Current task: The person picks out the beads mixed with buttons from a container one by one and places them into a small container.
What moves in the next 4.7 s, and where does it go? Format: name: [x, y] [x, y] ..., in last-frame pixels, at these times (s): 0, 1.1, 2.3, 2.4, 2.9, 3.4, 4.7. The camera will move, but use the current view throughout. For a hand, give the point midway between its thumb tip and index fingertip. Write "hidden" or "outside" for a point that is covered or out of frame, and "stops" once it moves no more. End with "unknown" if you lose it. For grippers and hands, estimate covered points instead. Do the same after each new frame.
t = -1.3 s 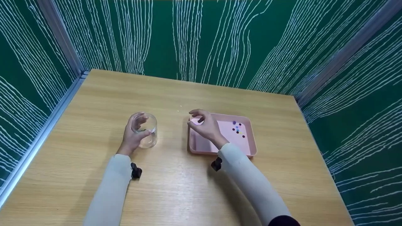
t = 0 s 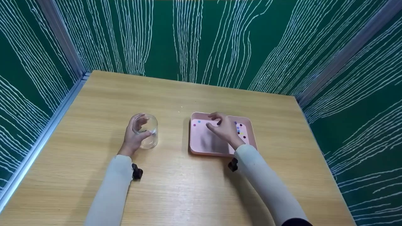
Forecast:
small purple bead: [236, 123] hidden [237, 125] [237, 125] [235, 126] [235, 125] [223, 122]
right hand: [215, 120] [234, 121] [241, 122] [241, 122] [241, 123] [242, 123] [230, 122]

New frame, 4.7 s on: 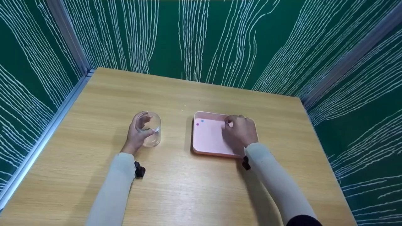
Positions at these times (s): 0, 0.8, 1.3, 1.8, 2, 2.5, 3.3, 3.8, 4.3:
small purple bead: [226, 122] [216, 121] [211, 120] [205, 119] [201, 118] [191, 117] [172, 118] [160, 121] [157, 122]
right hand: [233, 122] [224, 121] [218, 119] [212, 118] [209, 117] [199, 116] [179, 117] [168, 120] [166, 121]

